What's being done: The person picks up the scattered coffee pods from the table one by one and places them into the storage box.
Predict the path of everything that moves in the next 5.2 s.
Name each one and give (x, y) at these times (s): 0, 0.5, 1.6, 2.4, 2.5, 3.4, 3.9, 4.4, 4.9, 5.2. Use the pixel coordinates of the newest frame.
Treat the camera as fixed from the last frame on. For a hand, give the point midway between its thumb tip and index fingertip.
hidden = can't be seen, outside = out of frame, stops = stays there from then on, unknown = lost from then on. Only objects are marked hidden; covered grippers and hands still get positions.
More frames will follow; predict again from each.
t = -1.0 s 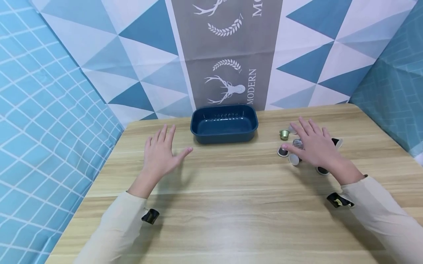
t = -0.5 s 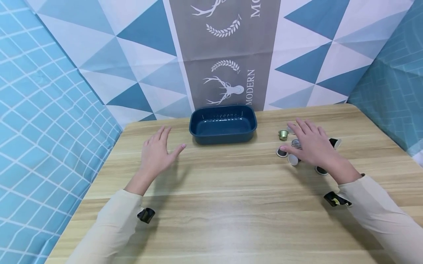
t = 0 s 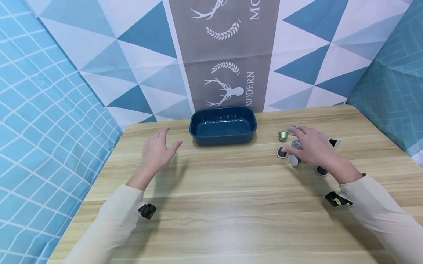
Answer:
left hand: (169, 133) (172, 132) (178, 124) (183, 120) (184, 120) (188, 120) (188, 123) (187, 126) (186, 128) (186, 130)
right hand: (283, 139) (283, 140) (282, 145) (288, 150) (289, 150) (287, 155) (288, 158) (290, 160) stops

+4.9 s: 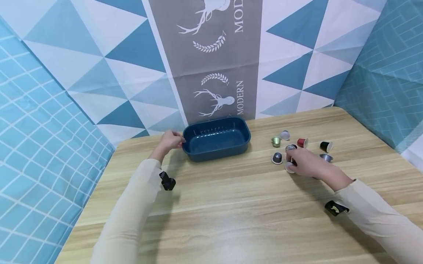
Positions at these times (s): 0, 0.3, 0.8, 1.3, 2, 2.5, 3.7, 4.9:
dark blue plastic storage box: (216, 139) (217, 141) (218, 146) (220, 152) (223, 158) (225, 161) (230, 168) (230, 168)
black coffee pod with silver lid: (291, 166) (291, 167) (292, 168) (292, 169) (292, 169) (290, 170) (284, 156) (269, 147)
left hand: (179, 139) (179, 141) (179, 146) (181, 151) (181, 159) (183, 162) (186, 170) (186, 170)
right hand: (285, 166) (285, 167) (286, 167) (287, 169) (285, 170) (283, 171) (279, 159) (263, 150)

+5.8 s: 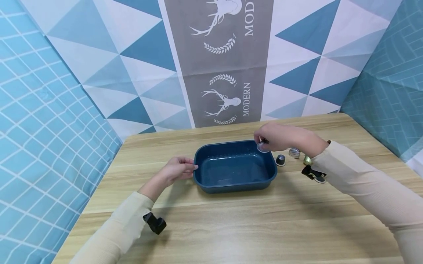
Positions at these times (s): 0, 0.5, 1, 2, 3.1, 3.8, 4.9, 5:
black coffee pod with silver lid: (264, 146) (258, 148) (250, 148) (237, 148) (217, 156) (209, 162) stops
right hand: (256, 148) (252, 150) (245, 151) (231, 150) (211, 157) (203, 163) (200, 166) (201, 166)

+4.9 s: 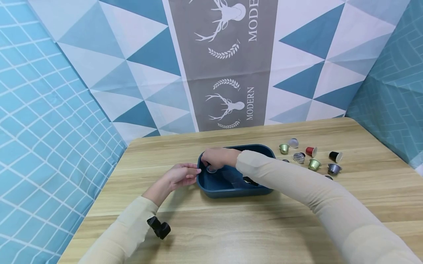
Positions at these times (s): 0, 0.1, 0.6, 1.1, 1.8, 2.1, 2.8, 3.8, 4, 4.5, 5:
right hand: (204, 169) (204, 169) (204, 169) (206, 168) (210, 169) (212, 167) (222, 166) (238, 166) (243, 165) (253, 165) (261, 163)

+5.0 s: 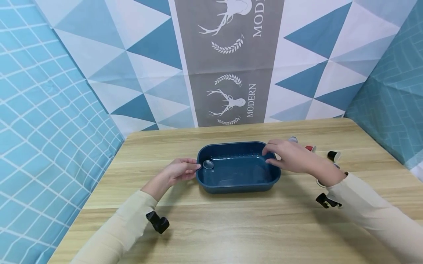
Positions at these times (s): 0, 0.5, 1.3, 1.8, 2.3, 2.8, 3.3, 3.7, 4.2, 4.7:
dark navy coffee pod: (283, 166) (283, 166) (283, 166) (283, 164) (284, 162) (284, 162) (285, 161) (285, 159) (284, 156) (283, 153)
right hand: (263, 161) (271, 158) (278, 158) (279, 163) (277, 167) (278, 168) (279, 165) (279, 162) (278, 159) (277, 156)

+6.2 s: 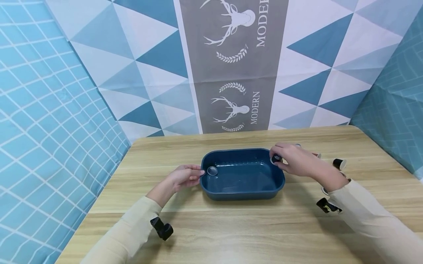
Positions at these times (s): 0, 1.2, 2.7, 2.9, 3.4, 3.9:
dark navy coffee pod: (277, 158) (268, 157) (247, 155) (245, 155) (240, 156) (235, 156)
right hand: (271, 162) (262, 162) (241, 158) (239, 159) (235, 160) (231, 160)

